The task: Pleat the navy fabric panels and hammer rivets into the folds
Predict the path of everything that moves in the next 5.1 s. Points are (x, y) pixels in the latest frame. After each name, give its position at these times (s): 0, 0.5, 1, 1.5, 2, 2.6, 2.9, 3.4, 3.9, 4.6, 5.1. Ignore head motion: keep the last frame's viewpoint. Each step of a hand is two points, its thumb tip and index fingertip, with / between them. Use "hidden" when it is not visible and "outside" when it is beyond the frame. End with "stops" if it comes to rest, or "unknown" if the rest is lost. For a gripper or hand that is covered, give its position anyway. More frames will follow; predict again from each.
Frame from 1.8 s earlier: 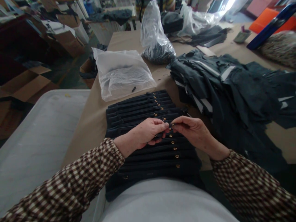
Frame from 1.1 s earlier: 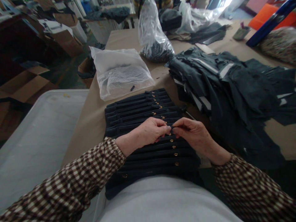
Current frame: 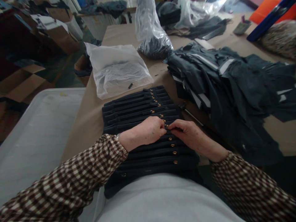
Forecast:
handful of dark zipper pull tabs: hidden hidden (155, 130) (155, 133) (156, 141) hidden hidden hidden hidden (158, 139) hidden
left hand: (165, 131)/(163, 135) (163, 131)/(161, 136) (166, 110)/(168, 121) (168, 116)/(167, 125) (171, 133)/(167, 135) (169, 134)/(166, 139) (168, 135)/(166, 139) (169, 136)/(165, 140) (166, 130)/(164, 134) (169, 126)/(166, 131) (174, 141)/(169, 145)
right hand: (173, 130)/(167, 130) (172, 130)/(168, 131) (160, 130)/(155, 126) (162, 128)/(160, 129) (175, 135)/(171, 133) (173, 137)/(172, 138) (176, 137)/(172, 138) (176, 138)/(171, 139) (171, 135)/(169, 136) (165, 136)/(166, 135) (178, 145)/(180, 144)

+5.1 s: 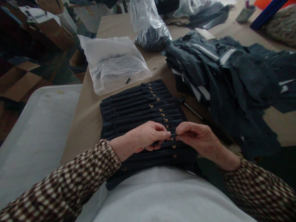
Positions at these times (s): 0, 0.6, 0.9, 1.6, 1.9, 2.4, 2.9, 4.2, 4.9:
left hand: (173, 134)/(168, 139) (169, 138)/(166, 141) (169, 139)/(166, 142) (172, 125)/(169, 131) (170, 116)/(171, 121) (171, 119)/(171, 126) (176, 142)/(172, 147) (169, 110)/(170, 125) (166, 115)/(168, 132)
right hand: (177, 137)/(178, 136) (178, 138)/(174, 139) (178, 138)/(174, 141) (171, 131)/(168, 131) (161, 132)/(159, 129) (173, 127)/(170, 129) (178, 144)/(177, 146) (159, 145)/(155, 137) (167, 134)/(165, 135)

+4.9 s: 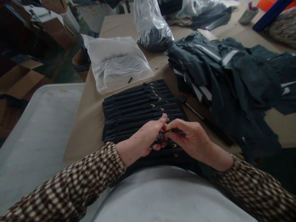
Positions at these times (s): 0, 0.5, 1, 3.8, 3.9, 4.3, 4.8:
yellow-tipped mallet with black handle: (204, 118) (204, 118) (204, 118) (204, 118) (204, 118) (204, 115) (198, 79)
handful of dark zipper pull tabs: (158, 139) hidden hidden hidden hidden (128, 79) (128, 79)
left hand: (168, 113)/(170, 131) (178, 154)/(174, 161) (174, 154)/(170, 157) unknown
right hand: (168, 132)/(166, 133) (183, 155)/(178, 154) (182, 154)/(175, 154) unknown

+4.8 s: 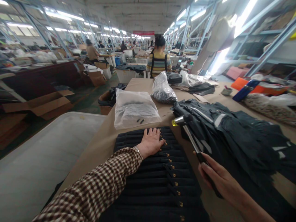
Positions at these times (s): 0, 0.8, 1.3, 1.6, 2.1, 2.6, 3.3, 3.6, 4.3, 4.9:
yellow-tipped mallet with black handle: (198, 151) (177, 146) (183, 143) (181, 146) (183, 152) (191, 164) (191, 167) (188, 166) (187, 170) (194, 180)
left hand: (165, 140)/(159, 130) (162, 146)/(159, 135) unknown
right hand: (200, 163)/(194, 155) (186, 157)/(181, 146) (189, 154)/(185, 142) (189, 156)/(185, 144) (192, 166)/(188, 152) (197, 178)/(193, 162) (202, 182)/(196, 169) (198, 181)/(192, 166) (197, 185)/(191, 167) (205, 195)/(199, 177)

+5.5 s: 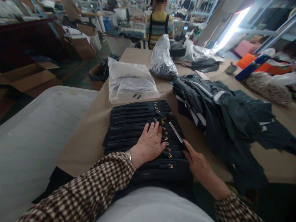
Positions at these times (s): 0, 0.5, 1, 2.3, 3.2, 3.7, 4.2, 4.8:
yellow-tipped mallet with black handle: (181, 141) (175, 128) (181, 136) (184, 144) (194, 154) (195, 166) (199, 166) (197, 183)
left hand: (167, 142)/(162, 127) (165, 131)/(161, 117) (166, 129)/(159, 117) (161, 131)/(158, 119) (160, 131)/(157, 119) (168, 164)/(165, 144) (167, 163)/(164, 142) (166, 162)/(164, 143)
right hand: (185, 150)/(182, 140) (179, 136)/(177, 128) (186, 145)/(183, 136) (192, 153)/(189, 141) (200, 167)/(196, 153) (204, 181)/(198, 165) (206, 184)/(201, 165) (210, 203)/(204, 181)

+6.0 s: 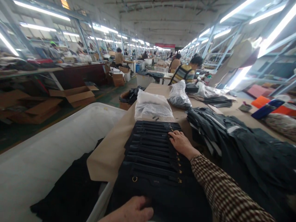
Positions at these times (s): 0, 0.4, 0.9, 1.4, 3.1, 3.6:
stack of navy fabric panels: (155, 170) (139, 172) (134, 164) (68, 191) hidden hidden
left hand: (153, 209)/(157, 208) (118, 190)/(123, 181) (111, 194)/(122, 174) (23, 217)/(48, 200) unknown
right hand: (170, 138)/(168, 134) (155, 160)/(154, 153) (145, 160)/(135, 152) (54, 188)/(63, 175) (246, 130)/(236, 129) (234, 133)/(225, 129)

